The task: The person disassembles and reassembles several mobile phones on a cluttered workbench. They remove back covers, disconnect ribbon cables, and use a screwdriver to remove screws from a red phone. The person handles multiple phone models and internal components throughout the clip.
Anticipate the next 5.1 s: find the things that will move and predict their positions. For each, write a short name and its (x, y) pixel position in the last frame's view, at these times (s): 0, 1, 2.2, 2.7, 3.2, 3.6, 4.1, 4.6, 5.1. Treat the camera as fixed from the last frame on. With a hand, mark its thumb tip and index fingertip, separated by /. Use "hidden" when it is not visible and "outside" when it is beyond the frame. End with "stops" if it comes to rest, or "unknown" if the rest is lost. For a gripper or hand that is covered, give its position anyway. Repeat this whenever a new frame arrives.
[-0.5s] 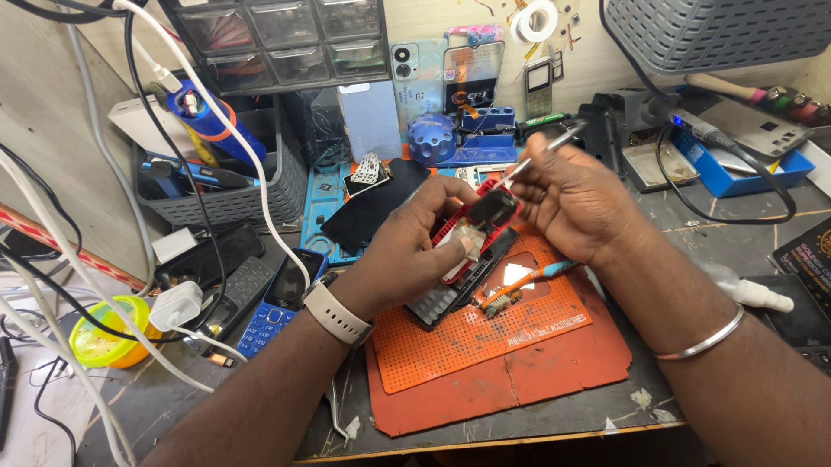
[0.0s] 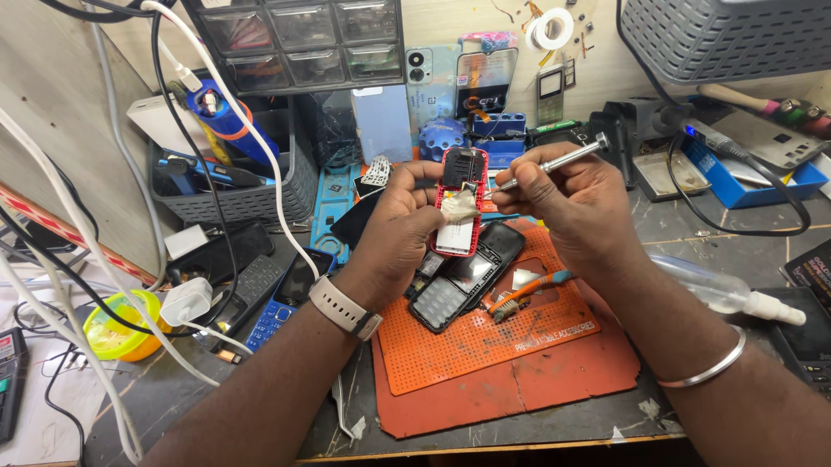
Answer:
red phone housing: (460, 202) (457, 210) (442, 205) (431, 198) (431, 203) (435, 203) (443, 194) (430, 187) (434, 187)
silver precision screwdriver: (551, 165) (544, 171) (542, 169) (524, 187) (514, 197) (514, 196) (537, 175) (525, 190) (521, 195)
phone circuit board with speaker: (458, 208) (454, 215) (439, 212) (428, 205) (427, 207) (431, 209) (452, 193) (448, 185) (449, 182)
left hand: (448, 214)/(447, 172) (452, 216)/(446, 180) (439, 178)/(436, 170) (403, 162)/(423, 160) (390, 160)/(439, 167) (440, 181)/(429, 168) (431, 193)/(418, 162) (438, 194)/(380, 150) (442, 191)/(429, 184)
right hand: (526, 170)/(516, 173) (519, 174)/(507, 175) (524, 169)/(503, 170) (502, 198)/(485, 193) (490, 207)/(477, 196) (493, 204)/(474, 196) (514, 177)/(500, 182) (493, 201)/(486, 193) (488, 207)/(480, 196)

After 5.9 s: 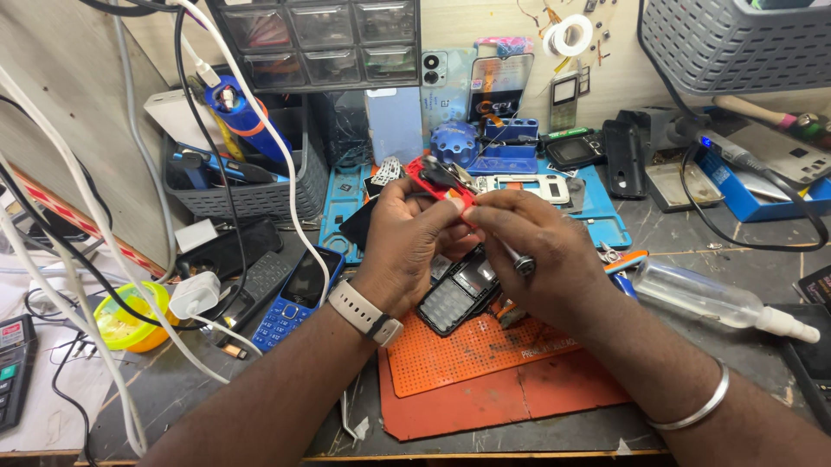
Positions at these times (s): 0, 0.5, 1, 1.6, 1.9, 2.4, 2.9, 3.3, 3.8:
red phone housing: (441, 188) (468, 212) (451, 206) (457, 214) (468, 215) (466, 227) (478, 222) (478, 217) (472, 203)
silver precision screwdriver: (509, 246) (546, 190) (543, 210) (538, 234) (543, 226) (554, 189) (538, 200) (539, 204) (517, 231)
phone circuit board with speaker: (453, 179) (489, 198) (482, 193) (489, 195) (498, 190) (492, 196) (485, 209) (481, 212) (467, 226)
left hand: (458, 199)/(441, 181) (455, 211)/(457, 179) (446, 194)/(440, 178) (447, 195)/(429, 171) (458, 204)/(434, 175) (456, 224)/(436, 173) (469, 226)/(435, 163) (465, 225)/(446, 169) (458, 219)/(439, 174)
right hand: (486, 237)/(473, 214) (513, 222)/(512, 172) (510, 205)/(501, 218) (519, 186)/(507, 210) (533, 174)/(516, 205) (517, 201)/(518, 191) (509, 219)/(509, 203) (522, 225)/(522, 210) (486, 256)/(506, 237)

